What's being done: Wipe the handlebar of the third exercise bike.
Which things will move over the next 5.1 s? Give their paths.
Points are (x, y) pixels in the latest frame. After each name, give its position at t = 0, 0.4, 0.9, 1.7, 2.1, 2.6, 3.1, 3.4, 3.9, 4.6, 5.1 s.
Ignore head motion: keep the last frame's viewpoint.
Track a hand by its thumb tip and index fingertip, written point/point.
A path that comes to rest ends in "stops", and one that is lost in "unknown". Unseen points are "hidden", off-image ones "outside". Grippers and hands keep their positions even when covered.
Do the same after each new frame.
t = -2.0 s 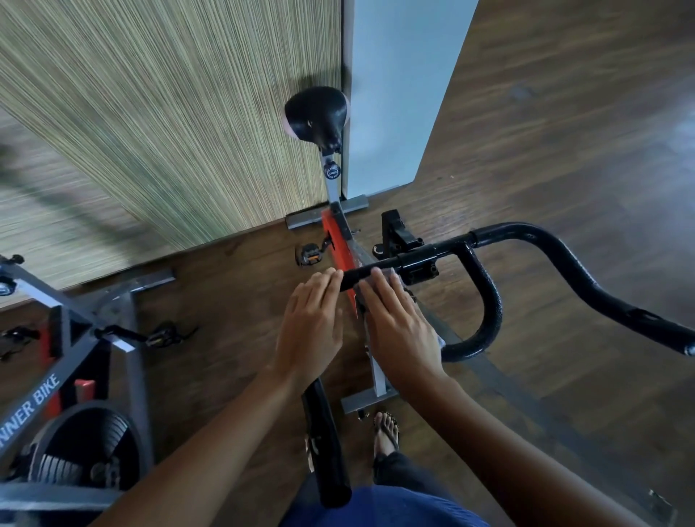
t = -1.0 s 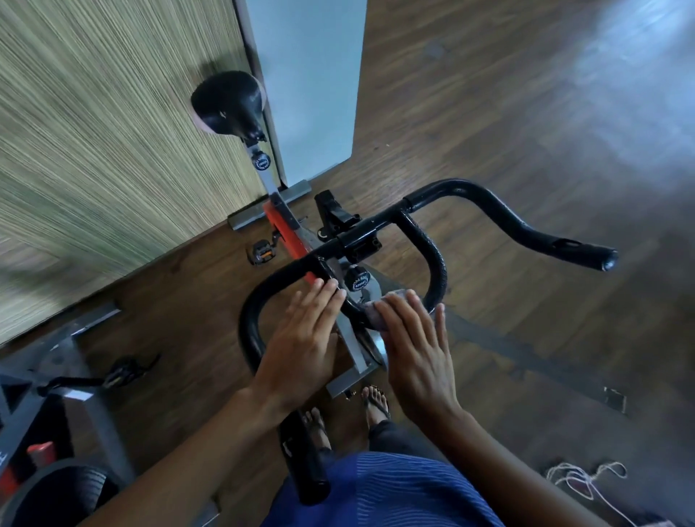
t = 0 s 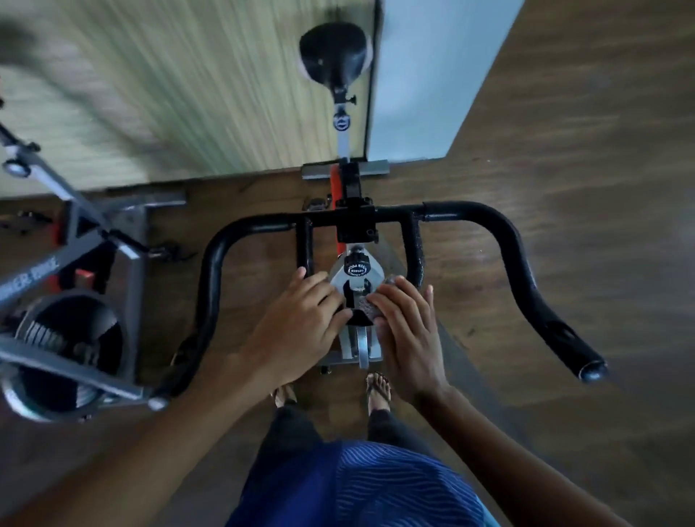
grey cleaning cloth: (379, 302) (383, 298) (400, 271) (395, 219) (393, 214) (394, 227) (339, 244) (360, 235) (346, 235) (347, 235) (333, 232)
left hand: (347, 309)/(338, 299) (350, 322)/(345, 297) (353, 319)/(349, 302) (350, 322)/(352, 301) (351, 321)/(352, 302) (352, 322)/(352, 302) (285, 228)/(279, 212) (284, 239)/(276, 215) (294, 240)/(279, 217) (301, 247)/(287, 219) (285, 235)/(287, 211)
right hand: (383, 314)/(375, 292) (398, 307)/(384, 288) (411, 277)/(399, 259) (390, 214)/(404, 185) (400, 225)/(401, 188) (395, 237)/(402, 202) (354, 256)/(328, 225) (367, 248)/(325, 227) (362, 240)/(330, 214) (359, 236)/(320, 210) (345, 242)/(322, 193)

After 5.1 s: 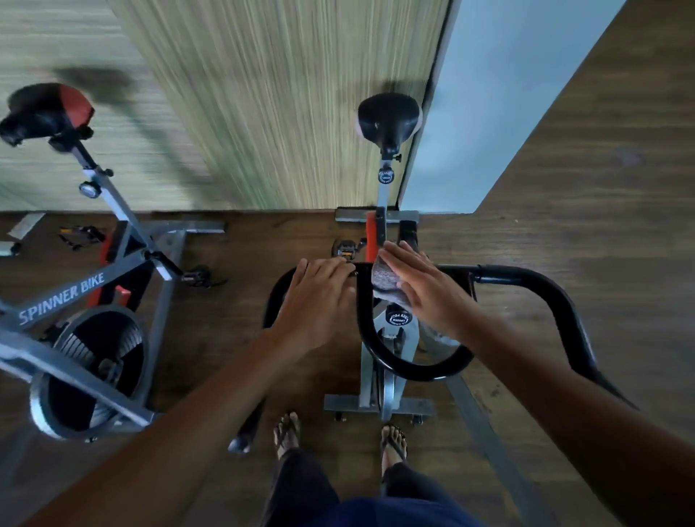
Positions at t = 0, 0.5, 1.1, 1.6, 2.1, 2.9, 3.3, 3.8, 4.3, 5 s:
grey cleaning cloth: (392, 284) (364, 281) (358, 299) (367, 291) (372, 324) (389, 358) (403, 363) (426, 372) (440, 367) (466, 342)
left hand: (350, 283)/(351, 260) (325, 253)/(341, 252) (323, 258)/(344, 259) (338, 261)/(366, 259) (338, 271)/(367, 268) (344, 334)/(376, 311) (361, 352)/(389, 316) (380, 369)/(387, 335) (404, 377)/(398, 345) (478, 376)/(443, 350)
right hand: (401, 294)/(388, 247) (367, 292)/(390, 259) (341, 305)/(364, 291) (344, 276)/(375, 275) (367, 329)/(387, 325) (387, 368)/(403, 349) (398, 374)/(411, 353) (430, 372)/(429, 347) (442, 375)/(434, 350) (478, 343)/(455, 323)

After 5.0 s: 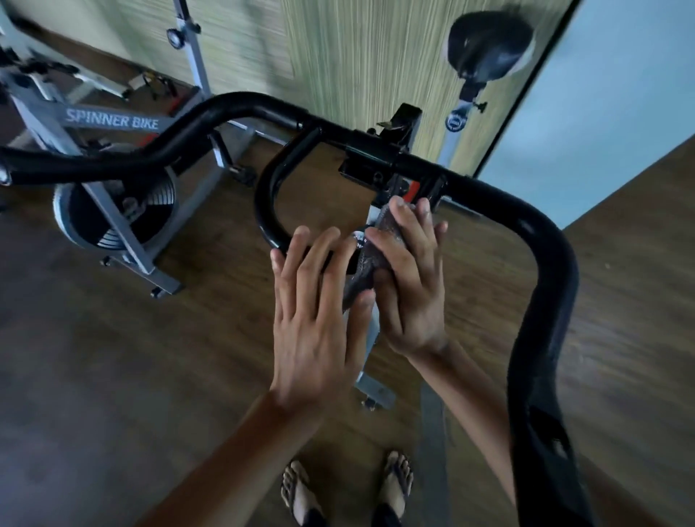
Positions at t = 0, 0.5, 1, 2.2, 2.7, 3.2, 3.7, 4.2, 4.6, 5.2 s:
grey cleaning cloth: (379, 248) (392, 236) (391, 237) (407, 197) (483, 164) (456, 192) (484, 205) (545, 214) (516, 245) (627, 458)
left hand: (358, 284)/(339, 239) (363, 279)/(340, 239) (363, 280)/(341, 238) (301, 127)/(338, 131) (400, 188)/(408, 174) (408, 215)/(411, 192) (407, 216)/(408, 195) (408, 217)/(411, 192) (405, 215)/(411, 191) outside/(522, 502)
right hand: (392, 254)/(379, 219) (411, 240)/(392, 205) (412, 236)/(392, 207) (453, 127)/(453, 75) (481, 166)/(464, 147) (452, 197)/(419, 147) (477, 184)/(445, 152) (557, 175)/(554, 129) (520, 208)/(495, 173) (592, 415)/(519, 366)

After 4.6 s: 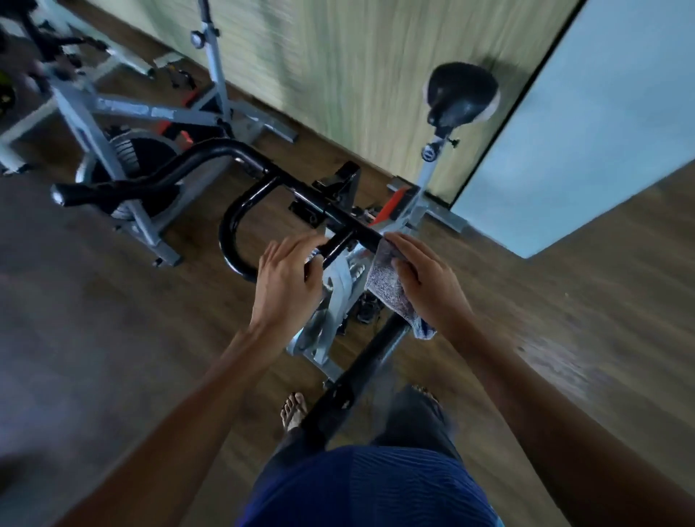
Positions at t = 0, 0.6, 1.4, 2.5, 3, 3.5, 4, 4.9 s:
grey cleaning cloth: (393, 283) (361, 410) (350, 421) (366, 363) (390, 327) (395, 278) (365, 246) (423, 266)
left hand: (313, 255)/(323, 238) (297, 443)/(298, 420) (318, 459)/(294, 430) (386, 413)/(349, 378) (397, 382)/(363, 352) (439, 315)/(398, 309) (444, 293)/(403, 296) (435, 329)/(394, 328)
right hand: (399, 258)/(388, 231) (343, 386)/(313, 358) (349, 413)/(326, 383) (386, 353)/(360, 337) (408, 319)/(382, 309) (411, 276)/(391, 285) (388, 244)/(369, 256) (392, 265)/(364, 266)

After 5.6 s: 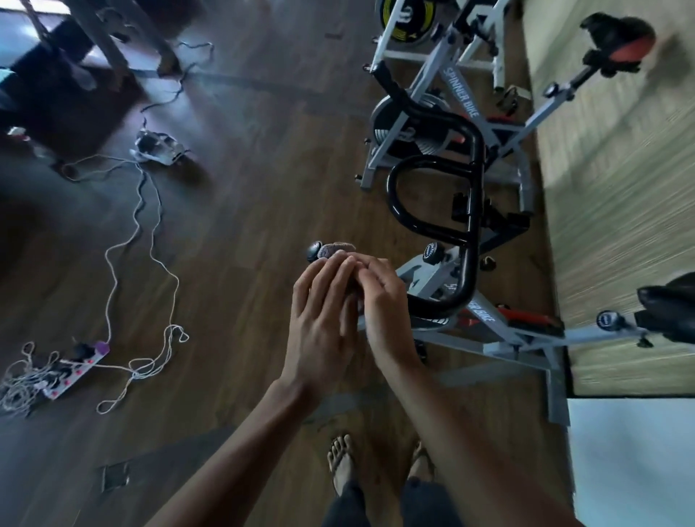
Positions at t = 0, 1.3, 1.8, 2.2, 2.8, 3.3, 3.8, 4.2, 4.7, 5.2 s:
grey cleaning cloth: (337, 255) (344, 268) (412, 302) (430, 307) (452, 301) (458, 291) (461, 271) (468, 238) (471, 234) (499, 260)
left hand: (348, 292)/(344, 260) (341, 281)/(341, 248) (407, 316)/(409, 287) (425, 318)/(420, 290) (462, 309)/(440, 292) (470, 300)/(445, 290) (468, 272)/(456, 268) (479, 237)/(464, 237) (483, 236)/(465, 232) (492, 267)/(472, 252)
right hand: (360, 266)/(341, 256) (415, 285)/(414, 301) (445, 297)/(434, 298) (450, 298)/(444, 293) (475, 268)/(461, 265) (480, 232)/(469, 234) (473, 208)/(466, 215) (482, 204)/(467, 214) (480, 205)/(466, 212) (487, 216)/(474, 219)

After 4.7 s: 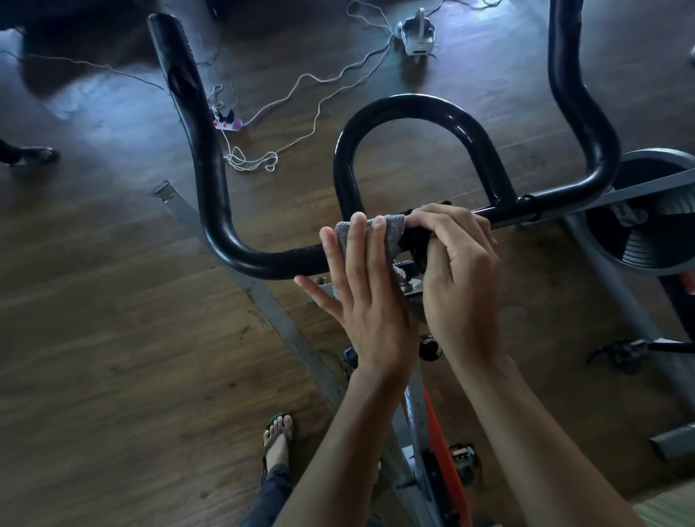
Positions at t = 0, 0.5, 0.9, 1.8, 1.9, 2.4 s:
grey cleaning cloth: (371, 238) (313, 269) (143, 220) outside outside (251, 37)
left hand: (387, 261)/(366, 224) (294, 263)/(290, 214) (120, 187)/(106, 133) outside outside (267, 45)/(259, 43)
right hand: (437, 230)/(412, 218) (404, 235)/(383, 215) (215, 211)/(184, 190) (312, 40)/(308, 3) (328, 26)/outside (136, 38)/(164, 48)

